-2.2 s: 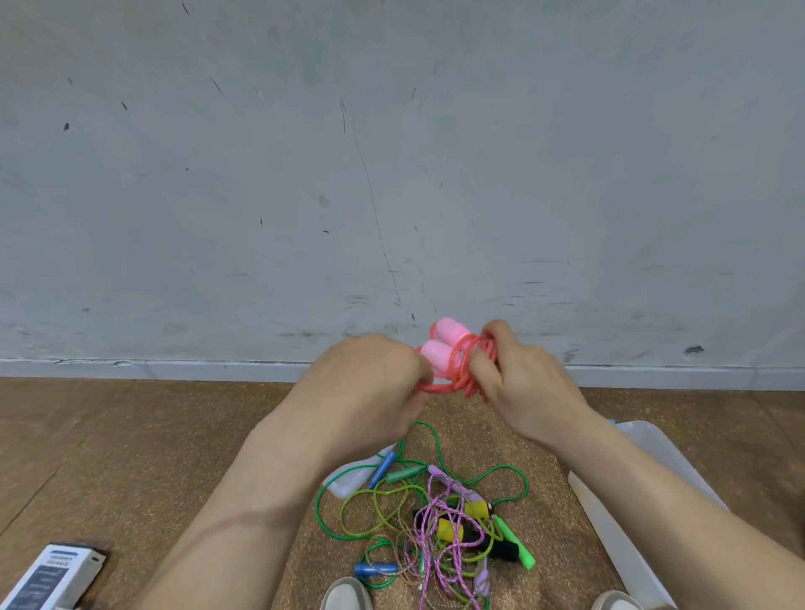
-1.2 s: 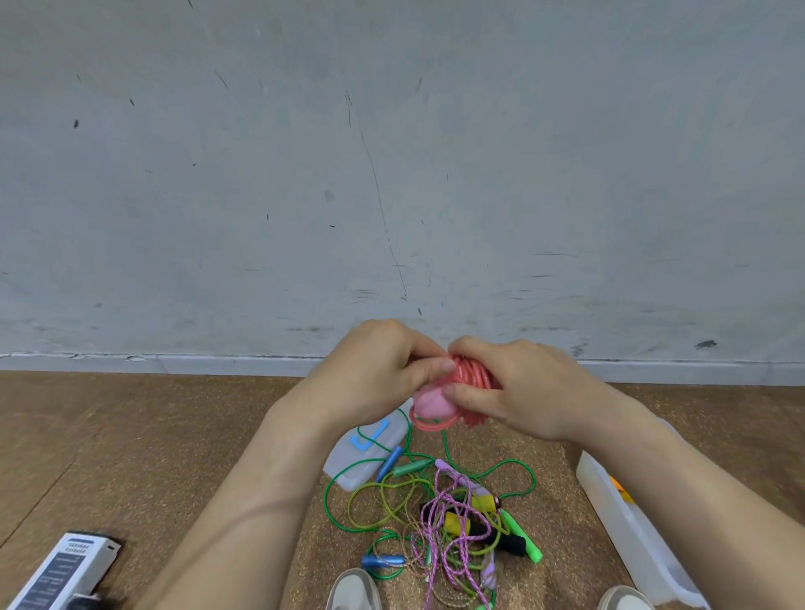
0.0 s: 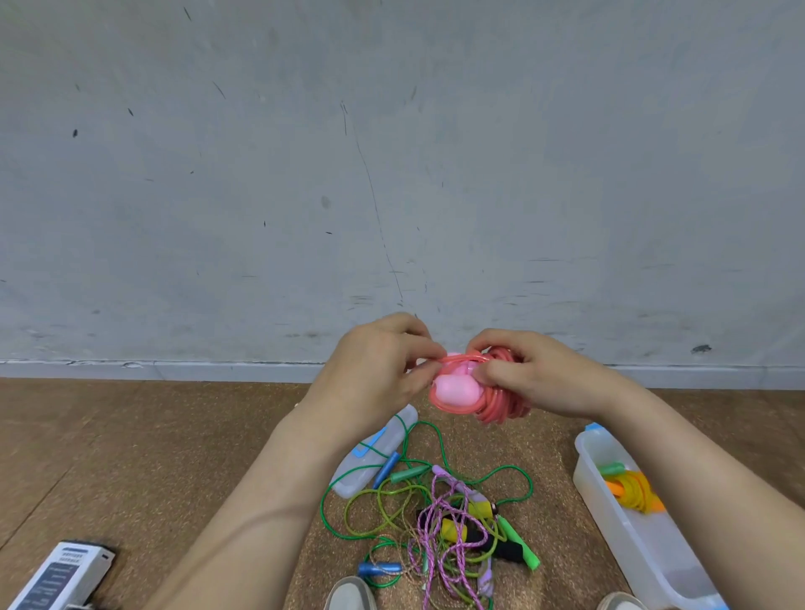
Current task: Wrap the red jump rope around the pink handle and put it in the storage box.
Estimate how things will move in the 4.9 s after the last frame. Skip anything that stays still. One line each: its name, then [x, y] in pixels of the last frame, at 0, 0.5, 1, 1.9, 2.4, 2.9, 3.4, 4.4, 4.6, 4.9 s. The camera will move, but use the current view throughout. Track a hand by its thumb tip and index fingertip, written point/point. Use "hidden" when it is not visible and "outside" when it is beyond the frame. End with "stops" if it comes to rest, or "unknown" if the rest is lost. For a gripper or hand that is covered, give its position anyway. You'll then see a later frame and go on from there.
red jump rope with pink handles: [475, 387] [483, 371] [462, 382] [470, 362] [479, 356] [473, 343] [476, 361] [463, 342] [448, 335] [464, 359]
left hand: [442, 363]/[449, 356] [440, 375]/[446, 334] [435, 351]/[439, 332] [432, 326]/[416, 320] [455, 329]/[451, 338] [427, 331]/[444, 326] [449, 319]/[450, 331] [451, 338]/[427, 353] [433, 307]/[406, 342] [463, 320]/[437, 362]
right hand: [472, 371]/[461, 366] [480, 350]/[462, 357] [455, 340]/[423, 354] [472, 320]/[443, 358] [476, 314]/[452, 338] [475, 317]/[459, 319] [489, 294]/[435, 336] [470, 365]/[470, 308] [454, 358]/[452, 303] [464, 312]/[450, 360]

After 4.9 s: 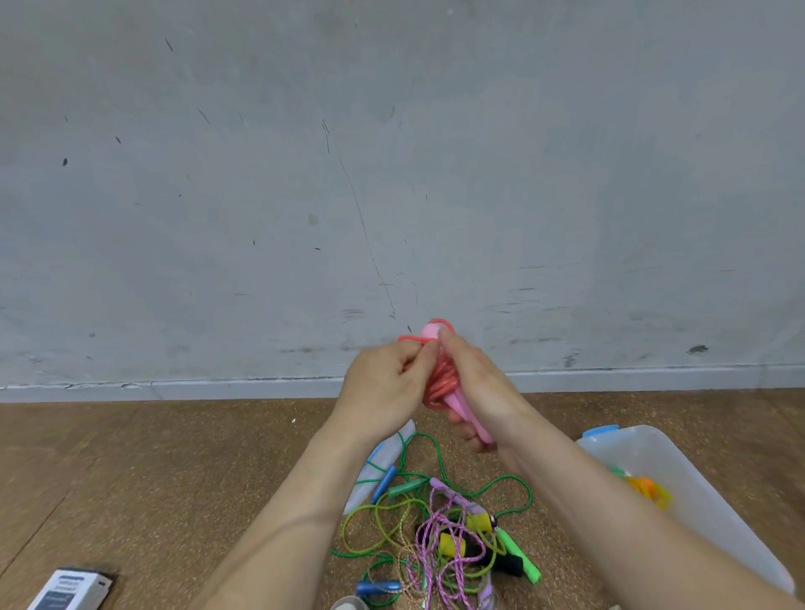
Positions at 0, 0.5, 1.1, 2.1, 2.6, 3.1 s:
red jump rope with pink handles: [441, 375] [471, 368] [430, 331] [448, 360] [454, 359] [457, 375]
left hand: [440, 336]/[415, 379] [464, 355]/[432, 392] [413, 309]/[426, 324] [448, 358]/[407, 350] [456, 352]/[424, 348] [452, 389]/[444, 358]
right hand: [440, 328]/[429, 377] [487, 336]/[463, 377] [450, 345]/[434, 310] [455, 345]/[430, 323] [460, 333]/[438, 332] [453, 363]/[450, 338]

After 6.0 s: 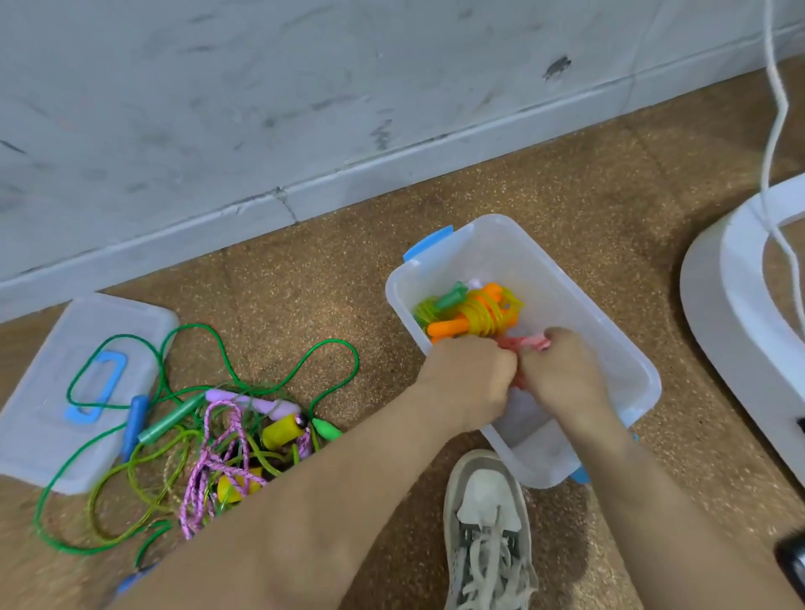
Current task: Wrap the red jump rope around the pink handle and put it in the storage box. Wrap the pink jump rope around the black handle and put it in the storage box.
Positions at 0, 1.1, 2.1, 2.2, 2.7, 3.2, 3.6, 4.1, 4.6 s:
pink jump rope with black and yellow handles: [233, 468] outside hidden hidden hidden hidden hidden hidden hidden
yellow-green jump rope with lilac handles: [170, 472] outside hidden hidden hidden hidden hidden hidden hidden
tan jump rope with blue handles: [136, 428] outside hidden hidden hidden hidden hidden hidden hidden
thin jump rope with translucent green handles: [171, 419] hidden hidden hidden outside outside hidden hidden hidden
left hand: [499, 376]/[490, 373] outside unknown
right hand: [519, 345]/[518, 359] outside unknown

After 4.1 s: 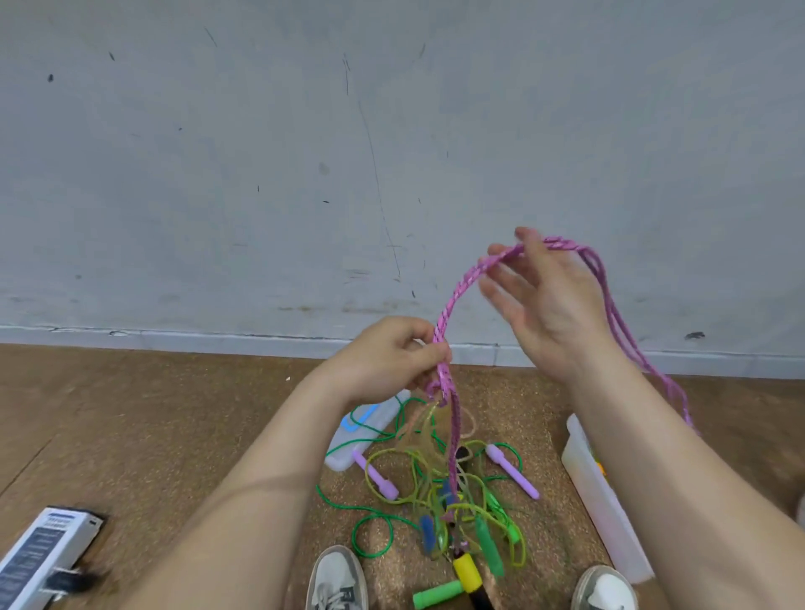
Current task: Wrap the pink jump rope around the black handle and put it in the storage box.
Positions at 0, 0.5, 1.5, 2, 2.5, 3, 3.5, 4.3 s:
pink jump rope with black and yellow handles: [447, 340] [444, 331] [462, 381] [506, 366] [523, 362] [495, 342] [463, 333] [438, 336]
tan jump rope with blue handles: [438, 484] [417, 414] [421, 401] [365, 321] [347, 439] [428, 553] stops
thin jump rope with translucent green handles: [488, 545] [481, 488] [457, 496] [527, 422] [420, 492] [474, 525] stops
left hand: [448, 346]/[446, 363] [383, 274]/[399, 274] [442, 325]/[436, 334] [262, 226]/[276, 215] [302, 352]/[300, 367] [447, 388]/[444, 400] [471, 275]/[485, 299] [412, 192]/[457, 233]
right hand: [519, 233]/[508, 239] [432, 337]/[427, 325] [444, 301]/[445, 309] [565, 288]/[551, 298] [545, 260]/[544, 271] [540, 228]/[551, 249] [484, 298]/[478, 278] [429, 410]/[437, 415]

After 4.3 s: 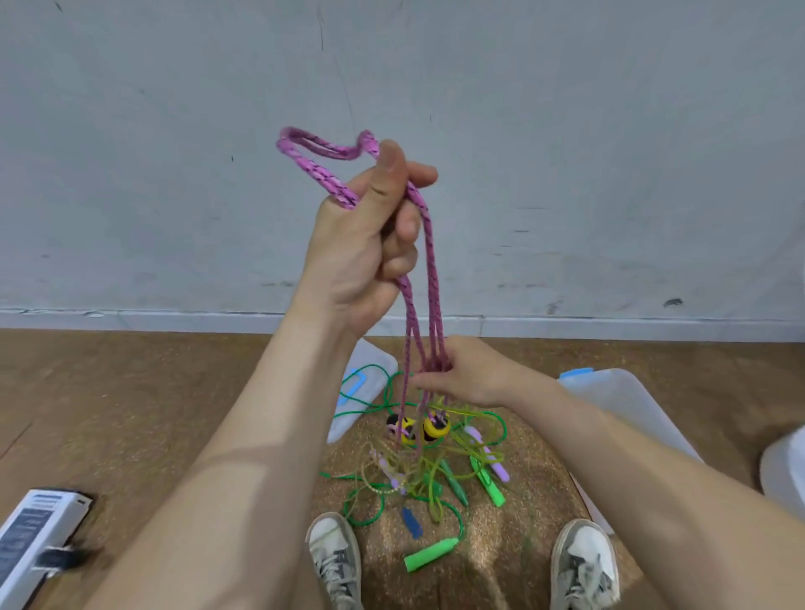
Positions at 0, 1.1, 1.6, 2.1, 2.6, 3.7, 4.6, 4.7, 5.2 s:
pink jump rope with black and yellow handles: [421, 302] [524, 354] [542, 405] [494, 382] [464, 355] [422, 367] [480, 332] [483, 324] [479, 314]
left hand: [390, 146]/[437, 188] [410, 319]/[398, 279] [543, 339]/[539, 364] [491, 275]/[496, 314] [426, 252]/[420, 269] [328, 216]/[363, 222] [432, 209]/[474, 264] [424, 207]/[455, 281] [437, 332]/[445, 322]
right hand: [415, 377]/[423, 382] [494, 254]/[477, 260] [500, 225]/[476, 232] [466, 256]/[462, 287] [450, 302]/[438, 314] [389, 398]/[372, 385] [465, 359]/[432, 357] [469, 353]/[433, 350] [467, 346]/[468, 342]

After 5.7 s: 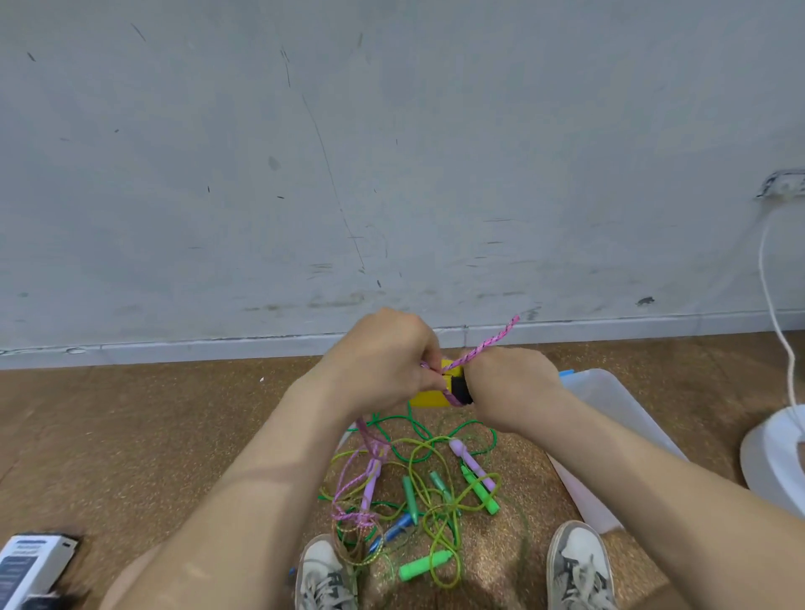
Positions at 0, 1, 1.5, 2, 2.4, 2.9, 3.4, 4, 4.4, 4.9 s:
pink jump rope with black and yellow handles: [447, 382] [423, 367] [405, 380] [420, 308] [454, 308] [399, 388] [403, 368] [439, 330] [399, 389] [373, 426]
left hand: [451, 375]/[438, 363] [422, 331]/[412, 366] [420, 339]/[397, 369] [387, 306]/[398, 314] [426, 338]/[408, 343] [417, 350]/[407, 341] [394, 314]/[381, 334] [440, 354]/[434, 355] [438, 384]/[421, 353] [379, 400]/[390, 381]
right hand: [482, 386]/[481, 391] [445, 350]/[453, 239] [444, 374]/[422, 343] [411, 337]/[417, 327] [486, 330]/[494, 326] [454, 352]/[440, 356] [436, 376]/[412, 317] [485, 347]/[480, 325] [480, 397]/[457, 373] [443, 383]/[411, 360]

